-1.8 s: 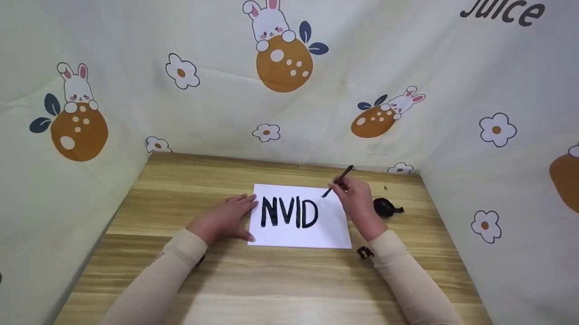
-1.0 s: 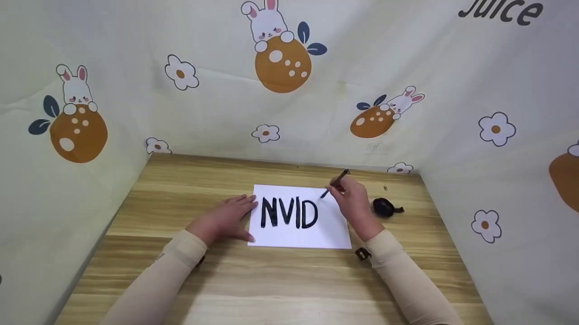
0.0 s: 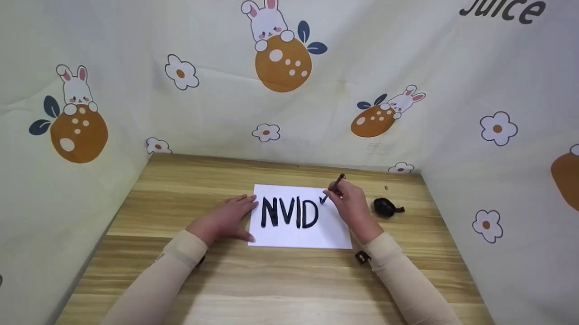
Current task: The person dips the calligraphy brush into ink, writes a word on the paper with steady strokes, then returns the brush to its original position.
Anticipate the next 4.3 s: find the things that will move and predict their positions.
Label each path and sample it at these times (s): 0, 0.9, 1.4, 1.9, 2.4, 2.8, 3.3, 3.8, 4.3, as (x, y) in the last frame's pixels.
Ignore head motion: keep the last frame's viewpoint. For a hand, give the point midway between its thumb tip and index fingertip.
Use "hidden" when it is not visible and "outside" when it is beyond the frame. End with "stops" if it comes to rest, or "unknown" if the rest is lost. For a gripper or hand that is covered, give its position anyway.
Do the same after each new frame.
dark calligraphy brush: (334, 187) (334, 188) (334, 189) (335, 192) (335, 196) (334, 197) (334, 199) stops
right hand: (323, 194) (323, 195) (323, 197) (323, 201) (323, 205) (323, 207) (324, 210) stops

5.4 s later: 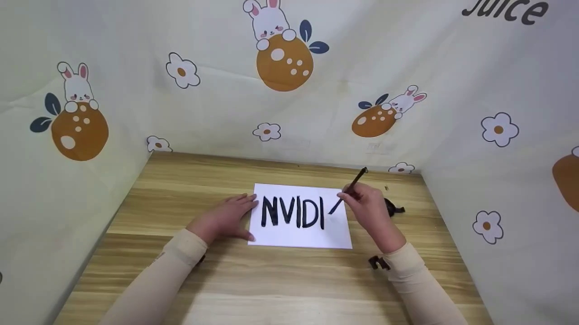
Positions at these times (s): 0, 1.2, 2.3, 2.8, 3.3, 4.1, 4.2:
dark calligraphy brush: (349, 190) (346, 192) (345, 195) (343, 198) (342, 201) stops
right hand: (337, 197) (337, 196) (334, 201) (332, 206) (330, 210) (327, 216) (327, 215)

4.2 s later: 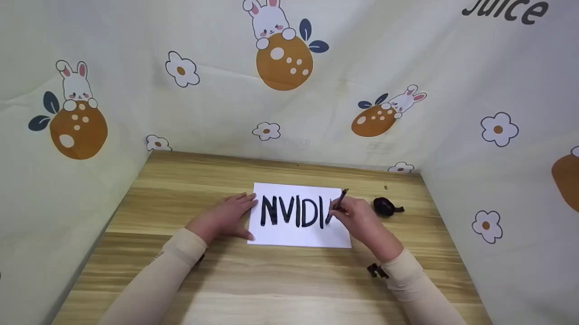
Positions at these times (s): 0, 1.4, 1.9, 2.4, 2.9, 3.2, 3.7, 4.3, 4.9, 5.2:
dark calligraphy brush: (338, 204) (348, 191) (349, 192) (350, 194) (351, 196) (351, 196) (356, 193) (362, 189) stops
right hand: (326, 215) (336, 196) (337, 198) (338, 202) (339, 205) (340, 205) (343, 200) (350, 194) stops

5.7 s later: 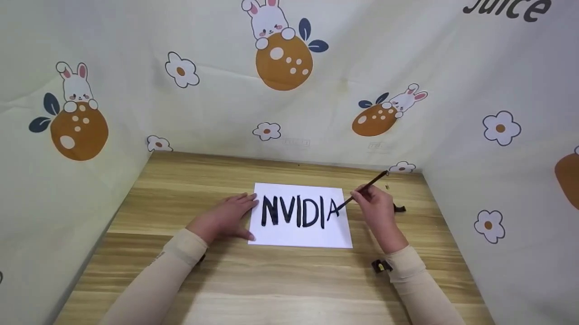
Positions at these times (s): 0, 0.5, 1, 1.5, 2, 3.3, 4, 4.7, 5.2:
dark calligraphy brush: (362, 191) (363, 191) (367, 190) (372, 187) (373, 185) (402, 198) stops
right hand: (350, 196) (353, 195) (357, 193) (360, 190) (365, 183) (394, 194) (398, 193) (398, 194) (396, 198)

